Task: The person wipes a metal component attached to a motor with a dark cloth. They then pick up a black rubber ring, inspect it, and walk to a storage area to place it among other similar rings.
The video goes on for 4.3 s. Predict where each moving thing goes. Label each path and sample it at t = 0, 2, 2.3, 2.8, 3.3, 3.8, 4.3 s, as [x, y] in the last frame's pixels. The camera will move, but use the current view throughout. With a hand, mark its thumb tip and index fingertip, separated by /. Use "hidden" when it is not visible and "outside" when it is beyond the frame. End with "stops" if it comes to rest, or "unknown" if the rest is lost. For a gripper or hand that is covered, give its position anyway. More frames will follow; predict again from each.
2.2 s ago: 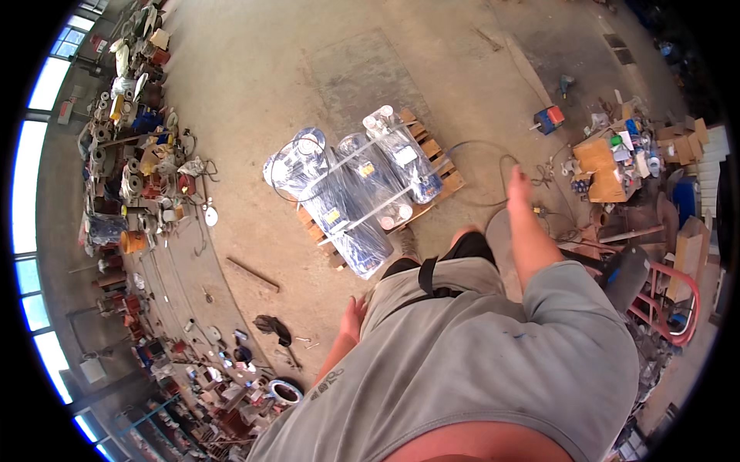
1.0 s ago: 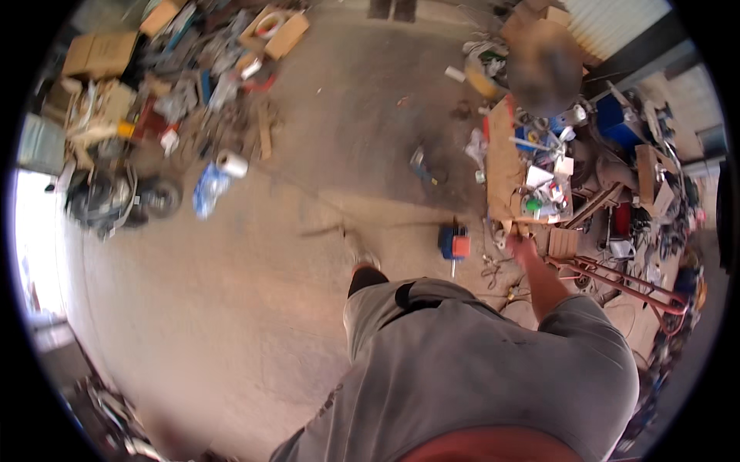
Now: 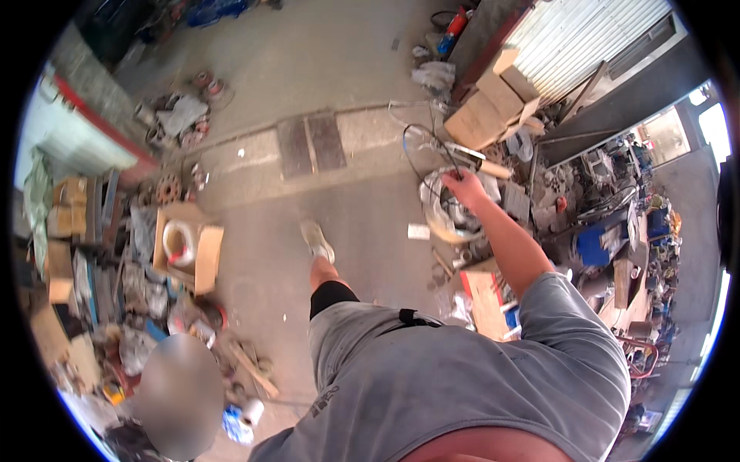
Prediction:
black rubber ring with blue mark: [428, 152] outside outside outside outside outside outside
left hand: [306, 350]/[319, 353] outside outside outside outside outside outside
right hand: [447, 180]/[451, 182] outside outside outside outside outside outside

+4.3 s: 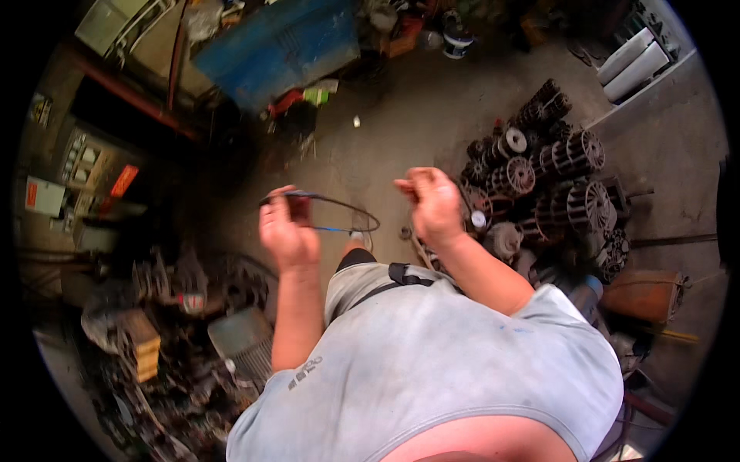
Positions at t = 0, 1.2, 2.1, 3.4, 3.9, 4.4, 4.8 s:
black rubber ring with blue mark: [323, 213] outside outside outside outside stops
left hand: [275, 194]/[284, 191] outside outside outside outside stops
right hand: [418, 171]/[411, 173] outside [576, 6]/[576, 9] outside outside outside outside

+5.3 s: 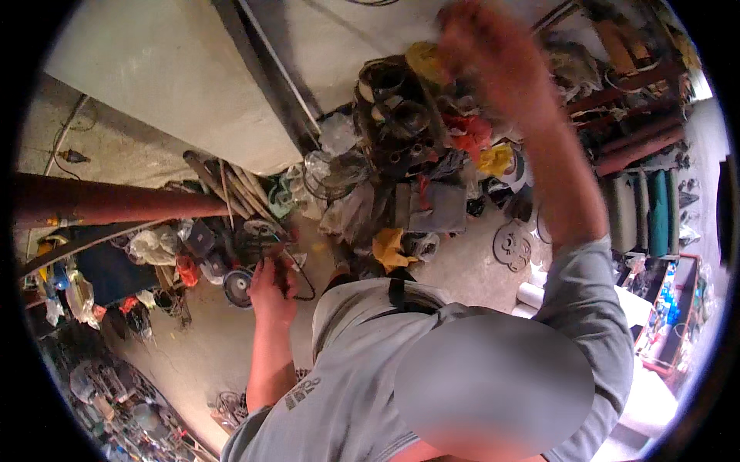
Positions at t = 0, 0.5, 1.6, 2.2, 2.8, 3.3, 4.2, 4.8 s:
black rubber ring with blue mark: [284, 273] [292, 243] [276, 260] [267, 273] [302, 336] [422, 388] [427, 404] [260, 255]
large black rubber ring: hidden hidden [345, 18] outside hidden hidden hidden hidden
left hand: [267, 255]/[279, 245] [275, 245]/[285, 245] [264, 265]/[259, 254] [248, 257]/[255, 251] [255, 355]/[277, 348] outside/[458, 452] [388, 437]/[401, 423] [228, 269]/[237, 269]
right hand: [442, 37]/[439, 34] [329, 235]/[328, 230] outside unknown

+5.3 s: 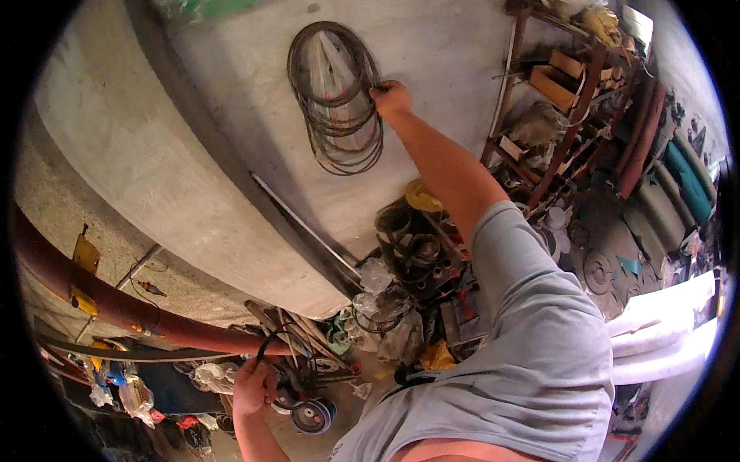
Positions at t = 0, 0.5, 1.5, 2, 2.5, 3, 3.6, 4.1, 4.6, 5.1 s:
black rubber ring with blue mark: [287, 356] [287, 351] [322, 367] [419, 387] [512, 366] [520, 370] [465, 390] [479, 376] [491, 381] [458, 399]
bunch of black rubber rings: [331, 67] [349, 63] [429, 318] [521, 381] [580, 378] [570, 380] [571, 395] [576, 398] [576, 410] [573, 395]
left hand: [265, 363]/[273, 361] [270, 357]/[279, 355] [305, 352]/[317, 349] [407, 362]/[417, 355] [514, 343]/[523, 337] [521, 343]/[530, 341] [460, 371]/[470, 360] [479, 361]/[483, 357] [490, 369]/[496, 359] [456, 393]/[452, 380]
right hand: [371, 92]/[382, 90] [396, 56]/[394, 60] [431, 293]/[422, 289] [499, 342]/[477, 342] [550, 349]/[531, 346] [536, 355]/[527, 352] [568, 327]/[556, 331] [623, 311]/[608, 320] [597, 329]/[580, 334] [546, 360]/[530, 359]

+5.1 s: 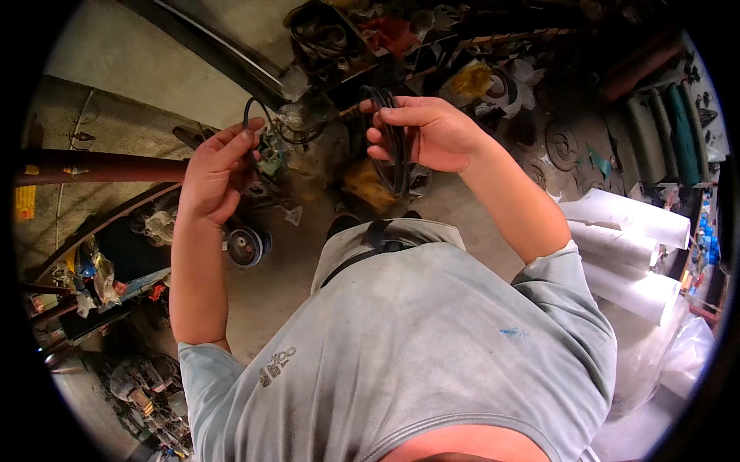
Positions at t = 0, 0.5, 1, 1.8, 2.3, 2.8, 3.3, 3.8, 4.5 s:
black rubber ring with blue mark: [261, 148] [312, 137] [326, 151] [344, 157] [340, 139] [303, 136] [290, 159] [273, 171] [277, 167]
bunch of black rubber rings: [390, 141] [380, 133] [378, 143] [374, 140] [375, 134] [398, 144] [362, 155] [333, 160] [349, 161]
left hand: [247, 130]/[260, 122] [277, 124]/[288, 110] [304, 127]/[318, 128] [334, 134]/[336, 131] [308, 117]/[310, 111] [243, 119]/[249, 109] [235, 130]/[248, 122] [217, 147]/[236, 136] [211, 167]/[221, 152]
right hand: [387, 108]/[368, 108] [362, 116]/[359, 112] [359, 131]/[357, 126] [349, 125]/[347, 122] [369, 97]/[370, 105] [388, 134]/[387, 139] [342, 156]/[340, 168] [313, 173]/[320, 166] [330, 165]/[331, 162]

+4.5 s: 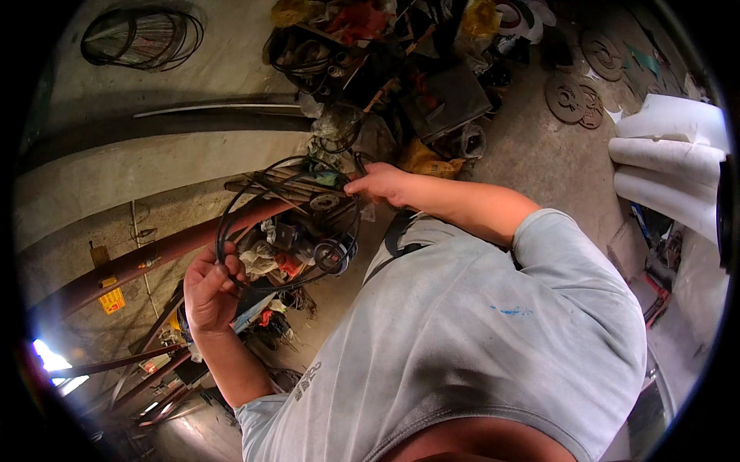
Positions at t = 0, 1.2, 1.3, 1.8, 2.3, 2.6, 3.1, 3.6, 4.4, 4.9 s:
black rubber ring with blue mark: [288, 223] [271, 234] [271, 233] [268, 211] [267, 204] [272, 212] [269, 209] [268, 204] [271, 199] [267, 196]
bunch of black rubber rings: [365, 176] [380, 178] [379, 179] [379, 179] [379, 178] [377, 173] [370, 155] [360, 152] [369, 145] [366, 142]
left hand: [220, 268]/[228, 244] [191, 275]/[198, 247] [191, 272]/[197, 244] [188, 249]/[195, 225] [180, 238]/[195, 224] [185, 236]/[205, 218] [170, 246]/[192, 221] [173, 238]/[197, 211] [177, 237]/[194, 215] [168, 229]/[174, 218]
right hand: [348, 188]/[351, 181] [356, 181]/[358, 176] [355, 181]/[357, 176] [355, 183]/[357, 184] [357, 182]/[358, 181] [355, 179]/[355, 179] [345, 176]/[347, 174] [330, 175]/[329, 167] [343, 171]/[355, 156] [343, 170]/[349, 157]

